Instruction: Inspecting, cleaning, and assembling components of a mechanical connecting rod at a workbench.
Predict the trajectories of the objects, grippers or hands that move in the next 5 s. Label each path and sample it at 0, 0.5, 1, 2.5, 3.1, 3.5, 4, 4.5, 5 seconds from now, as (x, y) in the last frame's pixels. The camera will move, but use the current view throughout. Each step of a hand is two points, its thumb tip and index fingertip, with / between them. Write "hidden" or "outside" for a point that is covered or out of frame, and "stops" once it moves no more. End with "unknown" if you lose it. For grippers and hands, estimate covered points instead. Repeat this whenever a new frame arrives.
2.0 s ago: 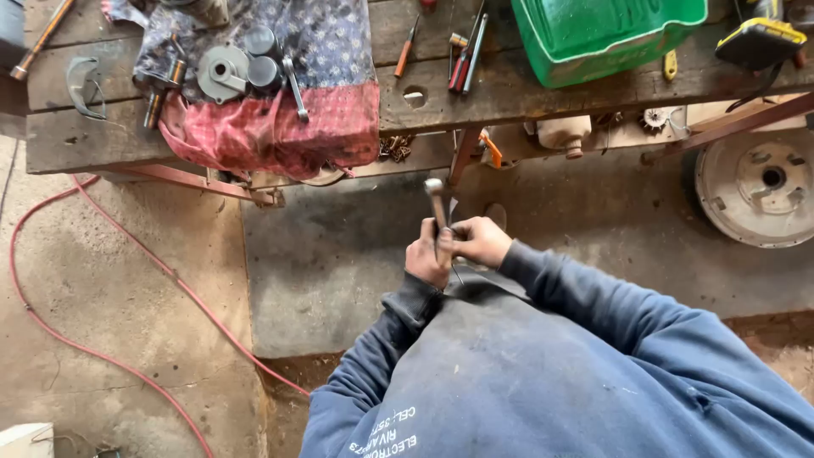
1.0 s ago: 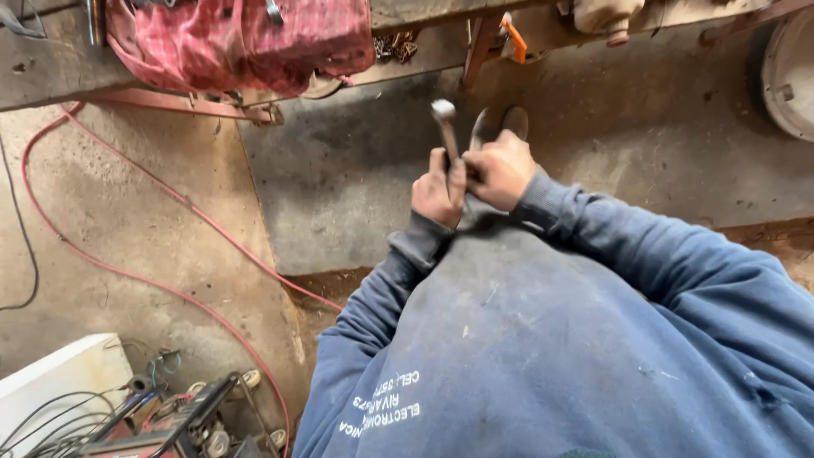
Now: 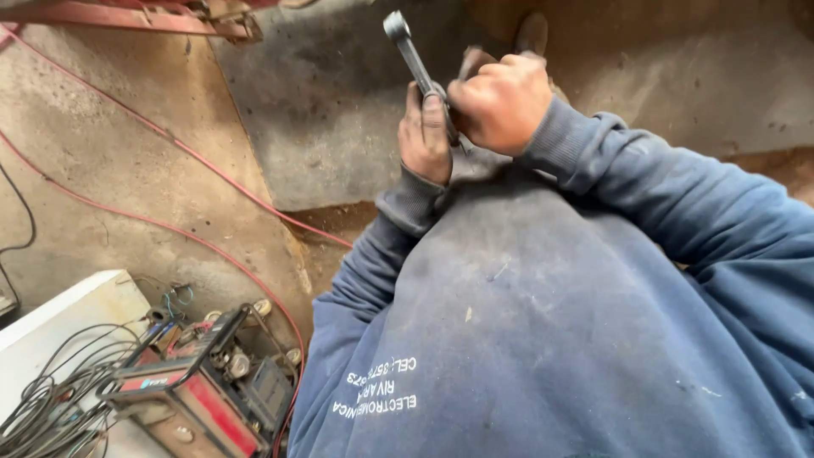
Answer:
metal connecting rod: (418, 70) (422, 69) (383, 75) (362, 100) (378, 132) (410, 121) (398, 116) (418, 134) (428, 123)
strip of emery cloth: (472, 64) (452, 98) (516, 80) (526, 82) (464, 74) (487, 53) (480, 61) (480, 60) (489, 64)
left hand: (429, 91)/(441, 90) (419, 84)/(432, 78) (382, 109)/(421, 96) (363, 136)/(420, 118) (425, 152)/(430, 117) (449, 151)/(443, 117) (430, 154)/(445, 118) (454, 165)/(448, 115) (449, 152)/(458, 123)
right hand: (457, 107)/(475, 104) (465, 104)/(494, 96) (507, 127)/(534, 123) (506, 134)/(516, 122) (470, 138)/(494, 115) (462, 131)/(466, 112) (458, 136)/(476, 123) (466, 135)/(480, 119) (457, 158)/(486, 136)

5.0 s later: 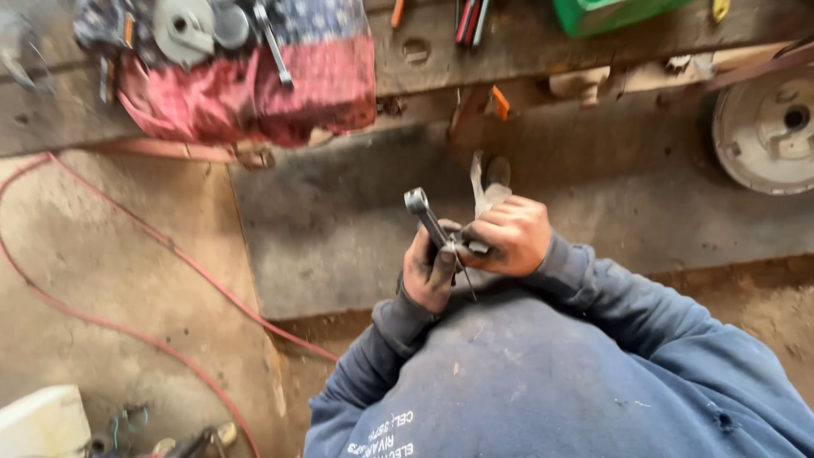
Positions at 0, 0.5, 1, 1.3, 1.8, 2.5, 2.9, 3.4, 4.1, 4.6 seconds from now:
metal connecting rod: (434, 229) (447, 258) (443, 258) (439, 257) (434, 255) (384, 210) (407, 211) (421, 200) (406, 188) (404, 195)
strip of emery cloth: (478, 188) (477, 194) (479, 193) (476, 237) (479, 199) (476, 193) (464, 171) (455, 186) (450, 179) (434, 185)
left hand: (452, 251)/(456, 230) (468, 264)/(458, 238) (468, 266)/(459, 242) (463, 266)/(453, 240) (460, 266)/(453, 241) (394, 233)/(415, 210) (418, 228)/(429, 212) (427, 210)/(432, 210) (414, 200)/(417, 199) (413, 206)/(410, 208)
right hand: (457, 256)/(479, 239) (464, 253)/(468, 239) (466, 256)/(477, 239) (462, 253)/(467, 243) (462, 256)/(472, 242) (466, 228)/(464, 222) (443, 229)/(462, 218) (445, 227)/(447, 218) (423, 214)/(437, 208) (416, 223)/(425, 218)

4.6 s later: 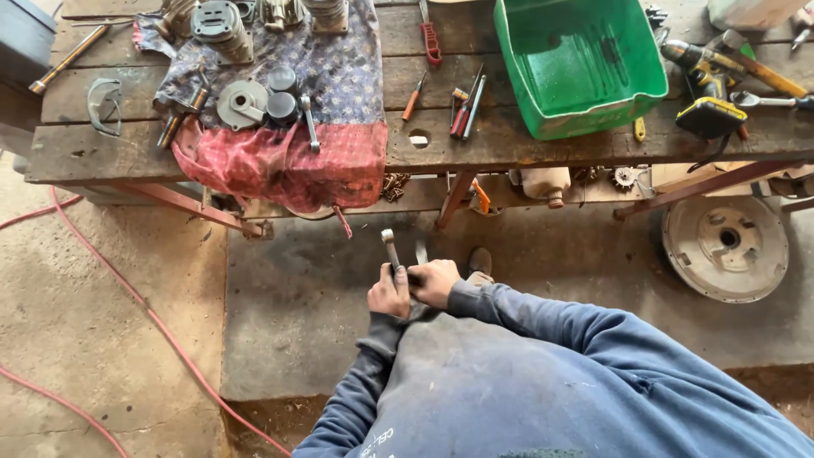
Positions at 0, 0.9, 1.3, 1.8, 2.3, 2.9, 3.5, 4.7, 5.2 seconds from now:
metal connecting rod: (394, 258) (424, 289) (423, 271) (419, 247) (438, 257) (457, 219) (453, 187) (406, 147) (371, 121)
strip of emery cloth: (421, 253) (435, 248) (441, 245) (429, 214) hidden hidden hidden hidden hidden
left hand: (402, 268)/(398, 271) (424, 298)/(416, 280) (428, 275)/(421, 266) (423, 254)/(413, 241) (445, 266)/(428, 244) (471, 224)/(467, 208) (470, 183)/(461, 182) (413, 132)/(406, 145) (384, 108)/(380, 121)
right hand: (402, 284)/(410, 282) (415, 298)/(427, 303) (423, 282)/(425, 276) (417, 262)/(416, 256) (420, 272)/(407, 261) (438, 259)/(435, 253) (434, 246)/(433, 242) (401, 190)/(404, 183) (377, 172)/(384, 167)

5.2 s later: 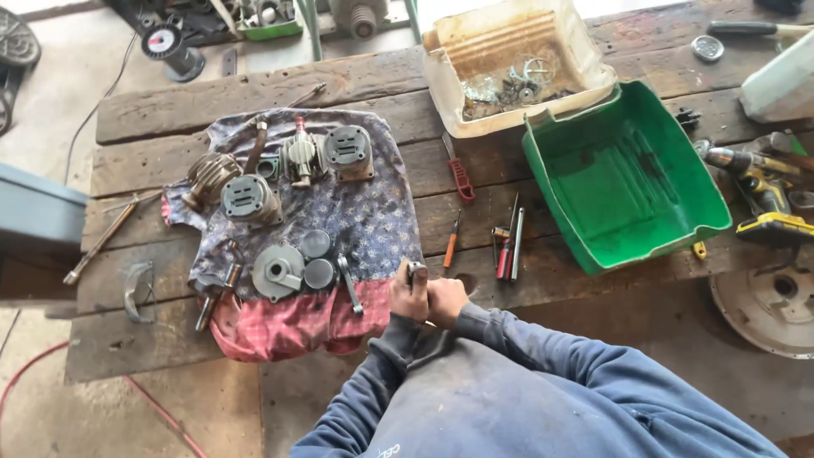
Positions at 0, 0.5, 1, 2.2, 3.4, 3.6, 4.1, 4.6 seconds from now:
metal connecting rod: (415, 277) (427, 266) (466, 309) (481, 283) (433, 306) (424, 310) (427, 314) (455, 350)
left hand: (429, 267)/(423, 272) (443, 263)/(433, 261) (469, 306)/(461, 286) (494, 281)/(481, 282) (509, 270)/(496, 250) (476, 291)/(466, 276) (390, 302)/(426, 296) (425, 330)/(451, 326)
right hand: (417, 306)/(424, 299) (422, 280)/(429, 277) (435, 313)/(435, 308) (467, 317)/(466, 303) (481, 287)/(496, 288) (482, 304)/(503, 314) (499, 346)/(503, 341) (511, 343)/(506, 338)

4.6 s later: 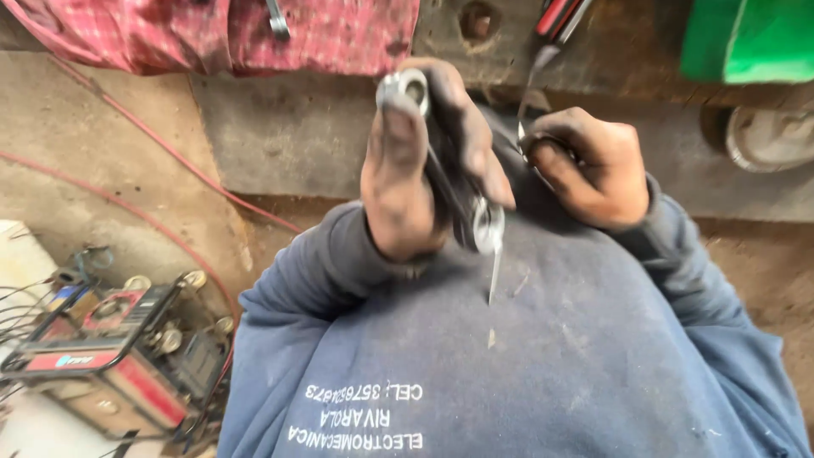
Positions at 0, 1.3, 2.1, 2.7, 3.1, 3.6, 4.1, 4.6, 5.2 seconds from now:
metal connecting rod: (445, 172) (436, 157) (400, 75) (367, 114) (328, 106) (271, 99) (263, 113) (270, 127) (247, 178)
left hand: (390, 121)/(452, 114) (433, 113)/(437, 121) (380, 41)/(388, 15) (332, 62)/(366, 78) (258, 36)/(306, 36) (196, 26)/(264, 28) (237, 80)/(325, 64) (286, 105)/(355, 90) (204, 163)/(276, 144)
right hand: (539, 146)/(535, 135) (493, 196)/(510, 184) (409, 137)/(405, 124) (411, 148)/(409, 131) (375, 138)/(373, 117) (352, 123)/(370, 108) (337, 135)/(326, 96) (348, 143)/(333, 109) (354, 190)/(350, 169)

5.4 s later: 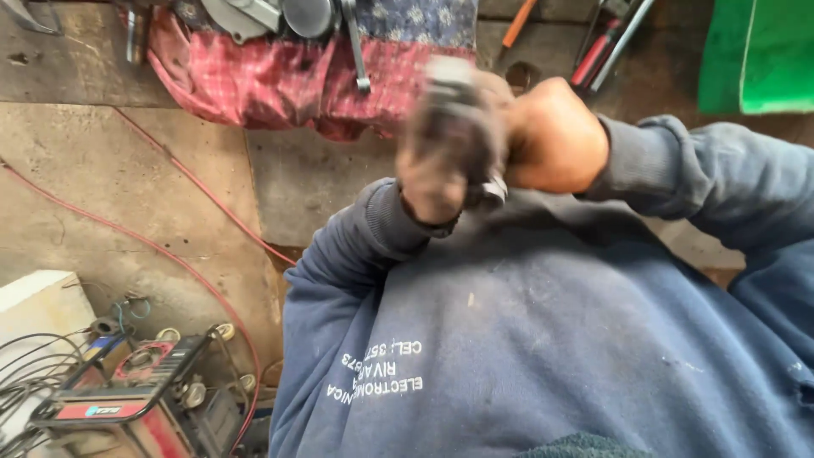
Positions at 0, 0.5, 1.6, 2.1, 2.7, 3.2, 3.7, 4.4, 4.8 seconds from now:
metal connecting rod: (463, 134) (423, 177) (532, 177) (486, 197) (470, 203) (550, 195) (576, 228) (521, 174) (486, 217)
strip of emery cloth: hidden (459, 116) hidden (476, 103) (457, 101) (512, 90) hidden hidden (473, 105)
left hand: (476, 111)/(492, 111) (452, 179)/(485, 151) (546, 180)/(536, 166) (561, 208)/(565, 187) (462, 192)/(480, 182) (569, 202)/(578, 178) (587, 233)/(588, 200) (527, 196)/(533, 176) (484, 216)/(505, 199)
right hand: (489, 173)/(484, 157) (475, 183)/(495, 161) (502, 203)/(489, 177) (506, 172)/(513, 162) (503, 169)/(504, 157) (543, 154)/(531, 131) (546, 155)/(551, 135) (517, 177)/(503, 127) (511, 180)/(520, 160)

